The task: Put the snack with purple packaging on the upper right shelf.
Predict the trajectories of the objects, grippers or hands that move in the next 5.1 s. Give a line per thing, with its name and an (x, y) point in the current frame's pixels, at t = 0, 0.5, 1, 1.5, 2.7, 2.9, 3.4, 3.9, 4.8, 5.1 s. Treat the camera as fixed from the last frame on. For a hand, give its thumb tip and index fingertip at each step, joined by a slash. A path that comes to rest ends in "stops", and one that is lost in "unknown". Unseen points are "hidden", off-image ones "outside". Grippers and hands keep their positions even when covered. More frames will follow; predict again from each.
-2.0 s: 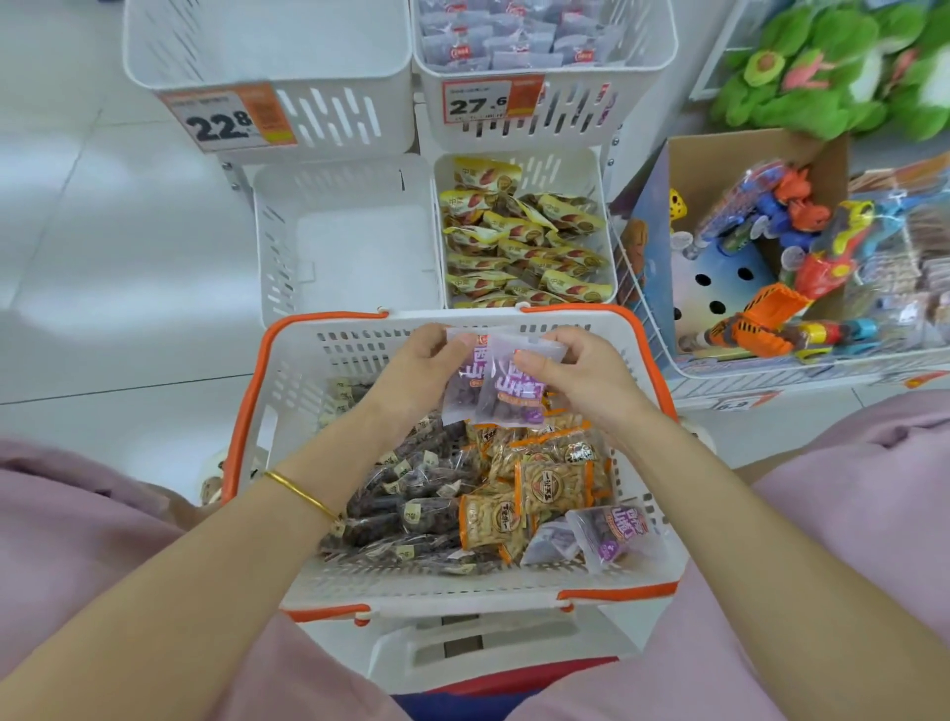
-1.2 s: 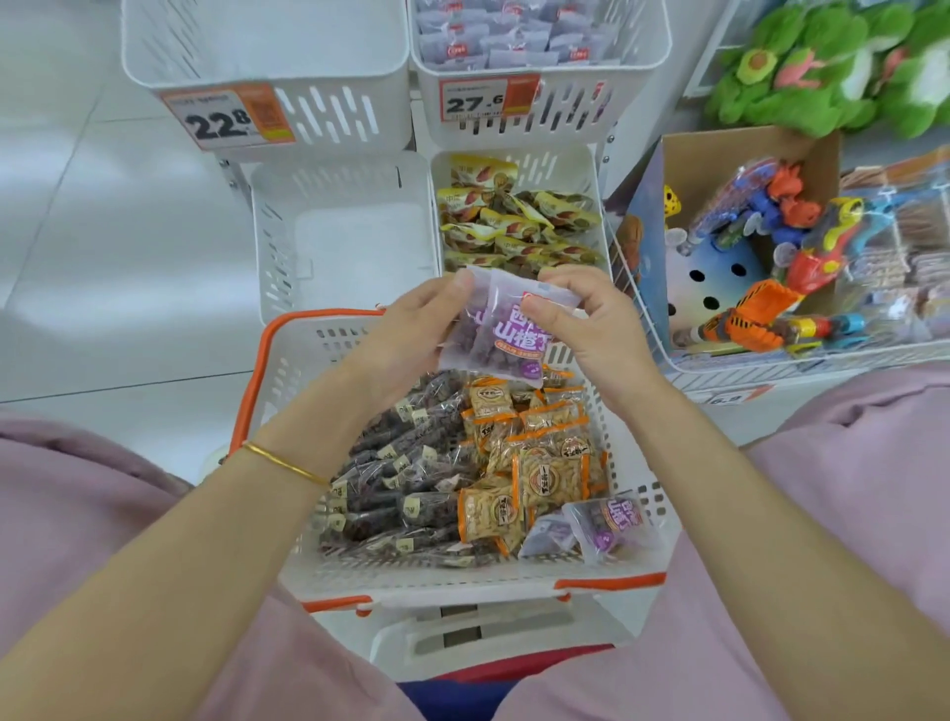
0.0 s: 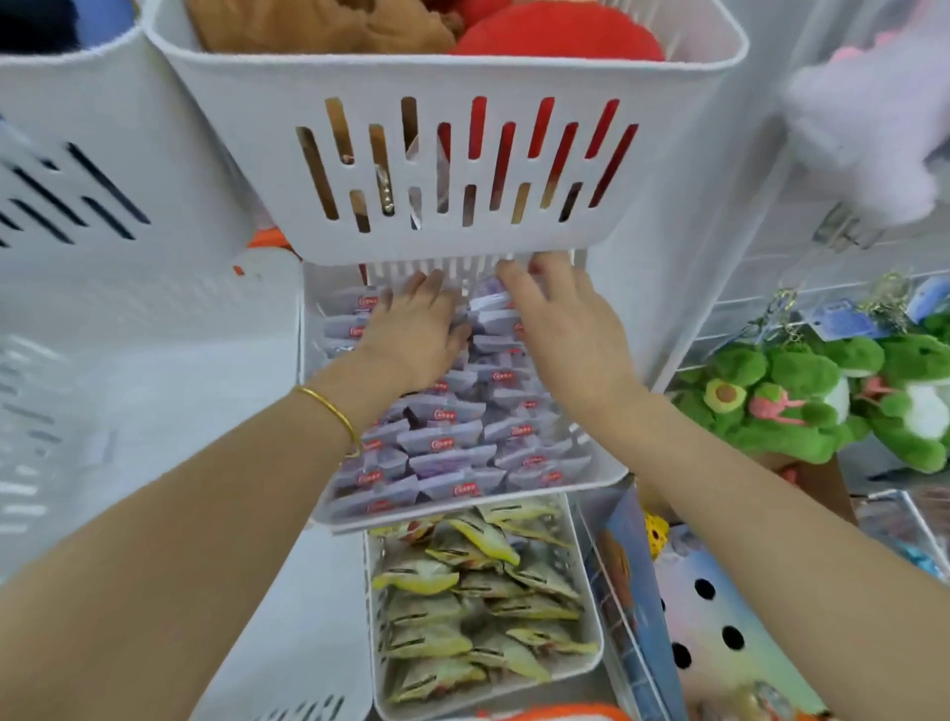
purple snack packets: (496, 309) (498, 307) (534, 339) (568, 339) (582, 341) (586, 350) (590, 384) (576, 407) (592, 400) (564, 433)
left hand: (463, 322)/(452, 284) (491, 300)/(500, 270) (465, 270)/(462, 284) (498, 316)/(484, 294) (535, 410)/(526, 378) (483, 413)/(494, 403) (571, 455)/(555, 426) (547, 457)/(538, 426) (542, 460)/(515, 413) (542, 463)/(521, 418)
right hand: (551, 328)/(521, 276) (536, 337)/(511, 270) (567, 372)/(554, 337) (567, 357)/(585, 333) (577, 336)/(605, 332) (582, 352)/(606, 335) (593, 373)/(613, 351) (618, 394)/(580, 364) (595, 387)/(606, 362) (621, 450)/(622, 440)

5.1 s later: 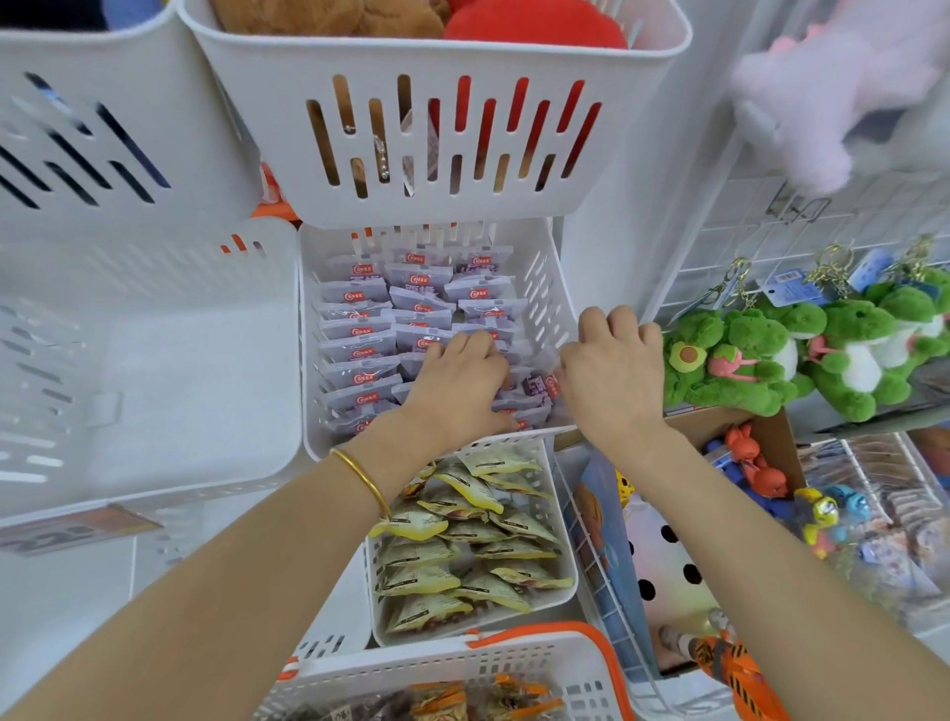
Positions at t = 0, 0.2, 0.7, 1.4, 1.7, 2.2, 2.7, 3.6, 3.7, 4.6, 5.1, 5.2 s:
purple snack packets: hidden hidden outside outside outside outside outside outside outside (499, 515) (595, 344) (593, 322)
left hand: (522, 414)/(504, 375) (518, 413)/(511, 382) (477, 593)/(483, 565) outside outside outside outside outside/(448, 653) (478, 656)/(480, 600) (510, 550)/(492, 472) (544, 344)/(524, 306) (518, 327)/(518, 313)
right hand: (593, 402)/(593, 392) (569, 388)/(572, 390) (576, 613)/(565, 598) outside outside outside outside outside/(504, 631) (534, 719)/(508, 632) (495, 556)/(513, 505) (587, 341)/(610, 314) (584, 316)/(617, 279)

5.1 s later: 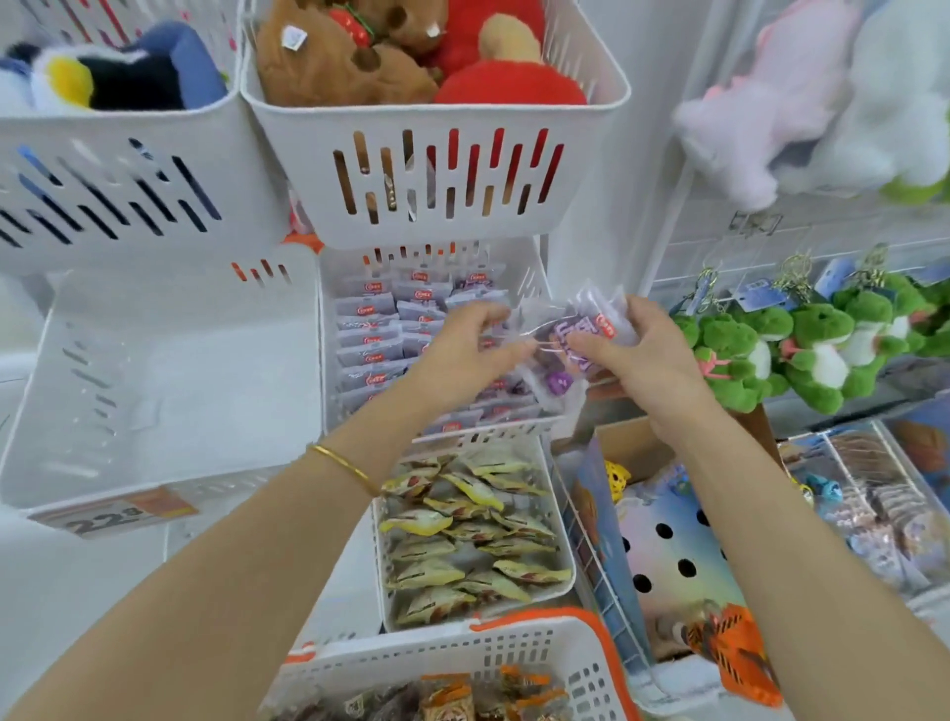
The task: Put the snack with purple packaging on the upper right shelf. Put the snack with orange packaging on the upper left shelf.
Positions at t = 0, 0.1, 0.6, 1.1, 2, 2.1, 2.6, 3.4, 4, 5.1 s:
purple snack packets: (572, 339) (573, 324) (522, 340) (567, 277) (501, 298) (501, 298) (501, 298) hidden hidden hidden
orange snack packets: (447, 702) (447, 702) (447, 702) (447, 702) (447, 702) (447, 702) (447, 702) (447, 702) (415, 716) (234, 686)
left hand: (528, 340)/(513, 311) (510, 330)/(510, 319) (481, 336)/(493, 312) (500, 313)/(508, 303) (486, 302)/(482, 260) (485, 311)/(483, 267) (438, 464)/(439, 411) outside outside outside
right hand: (564, 335)/(584, 314) (563, 317)/(592, 285) (529, 315)/(546, 318) (563, 279)/(560, 271) (512, 309)/(508, 275) (515, 316)/(511, 276) (506, 451)/(490, 405) outside/(462, 720) outside/(401, 692) outside/(253, 694)

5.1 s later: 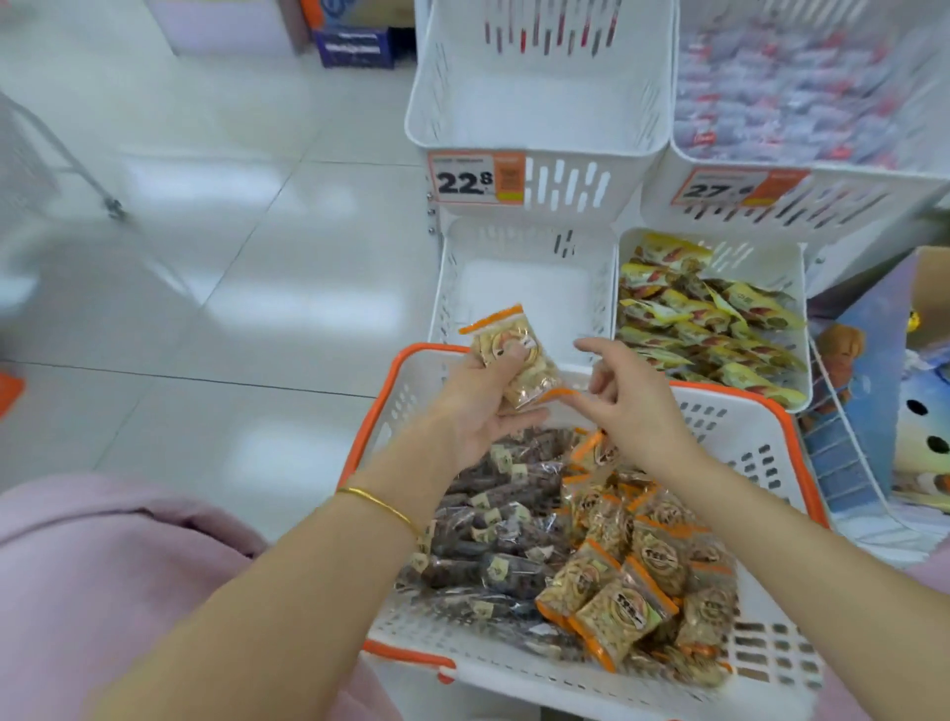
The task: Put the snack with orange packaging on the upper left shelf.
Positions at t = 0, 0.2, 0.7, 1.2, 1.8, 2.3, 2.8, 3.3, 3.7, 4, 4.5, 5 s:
orange snack packets: (512, 357) (480, 301) (534, 320) (530, 286) (516, 214) (462, 136) (448, 153) (447, 150) (450, 140) stops
orange snack packets: (606, 605) (606, 605) (606, 605) (606, 605) (606, 605) (606, 605) (606, 605) (606, 605) (606, 605) (606, 605) (595, 600) (624, 517)
left hand: (525, 350)/(531, 349) (491, 304)/(493, 300) (520, 253)/(552, 287) (509, 298)/(512, 273) (517, 234)/(521, 187) (412, 183)/(401, 116) (420, 191)/(418, 121) (424, 196)/(424, 126) (415, 205)/(415, 139) (583, 373)/(597, 336) (576, 464)/(586, 435) (603, 482)/(604, 429)
right hand: (558, 385)/(570, 333) (570, 304)/(569, 303) (571, 227)/(555, 256) (543, 265)/(563, 254) (512, 178)/(528, 122) (458, 132)/(465, 117) (460, 148)/(456, 153) (446, 137)/(460, 158) (490, 101)/(473, 101) (647, 408)/(626, 391) (599, 576)/(601, 536) (616, 487)/(640, 495)

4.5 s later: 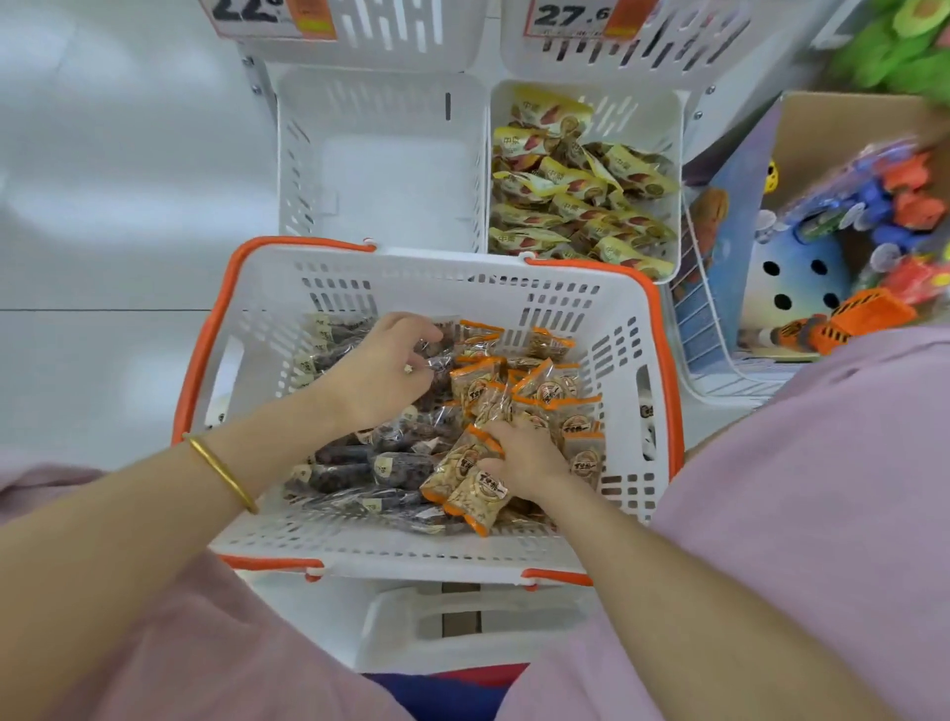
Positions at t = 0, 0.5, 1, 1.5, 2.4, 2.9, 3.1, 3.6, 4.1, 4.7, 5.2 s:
orange snack packets: (473, 482) (463, 408) (460, 310) (423, 196) outside outside outside stops
orange snack packets: (585, 461) (585, 461) (585, 461) (585, 461) (585, 461) (585, 461) (585, 461) (585, 461) (585, 461) (579, 459) (499, 343)
left hand: (429, 359)/(443, 328) (450, 374)/(456, 320) (448, 286)/(460, 282) (438, 232)/(428, 155) outside outside outside (470, 316)/(493, 261) (477, 355)/(503, 308) (490, 368)/(509, 321) (514, 362)/(504, 306)
right hand: (479, 460)/(483, 423) (466, 378)/(489, 382) (486, 253)/(498, 258) (433, 114)/(454, 88) outside outside outside (555, 331)/(543, 321) (584, 436)/(557, 381) (586, 418)/(584, 426) (505, 268)/(503, 260)

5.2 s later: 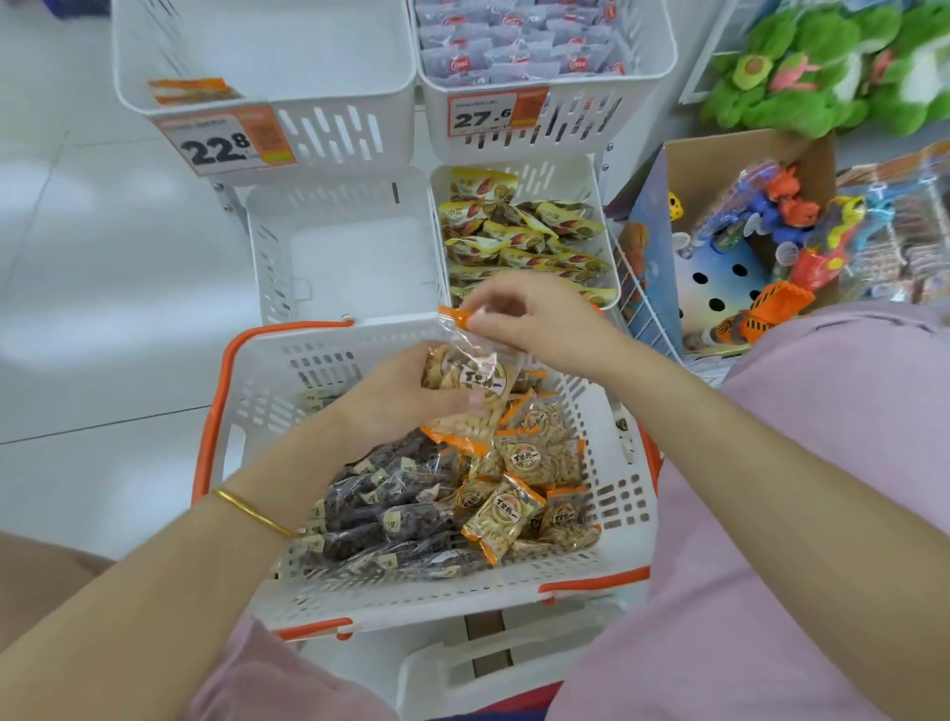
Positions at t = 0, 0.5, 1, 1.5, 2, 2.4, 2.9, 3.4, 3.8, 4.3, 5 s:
orange snack packets: (472, 384) (439, 314) (383, 244) outside (206, 68) stops
orange snack packets: (524, 459) (524, 459) (524, 459) (524, 459) (524, 459) (524, 459) (524, 459) (524, 459) (530, 446) (439, 367) (320, 190)
left hand: (487, 397)/(471, 352) (369, 268)/(419, 295) (389, 293)/(368, 223) (197, 127)/(125, 42) (207, 149)/(142, 59) (182, 143)/(139, 66) (419, 358)/(429, 311) (431, 381)/(442, 340) (431, 387)/(444, 348) (441, 364)/(441, 356) (347, 233)/(322, 177)
right hand: (464, 321)/(461, 315) (483, 299)/(492, 281) (378, 234)/(369, 196) outside (206, 68)/(193, 52) (199, 39)/outside (513, 364)/(492, 343) (527, 429)/(515, 418) (536, 422)/(532, 424) (464, 353)/(466, 339) (349, 202)/(323, 155)

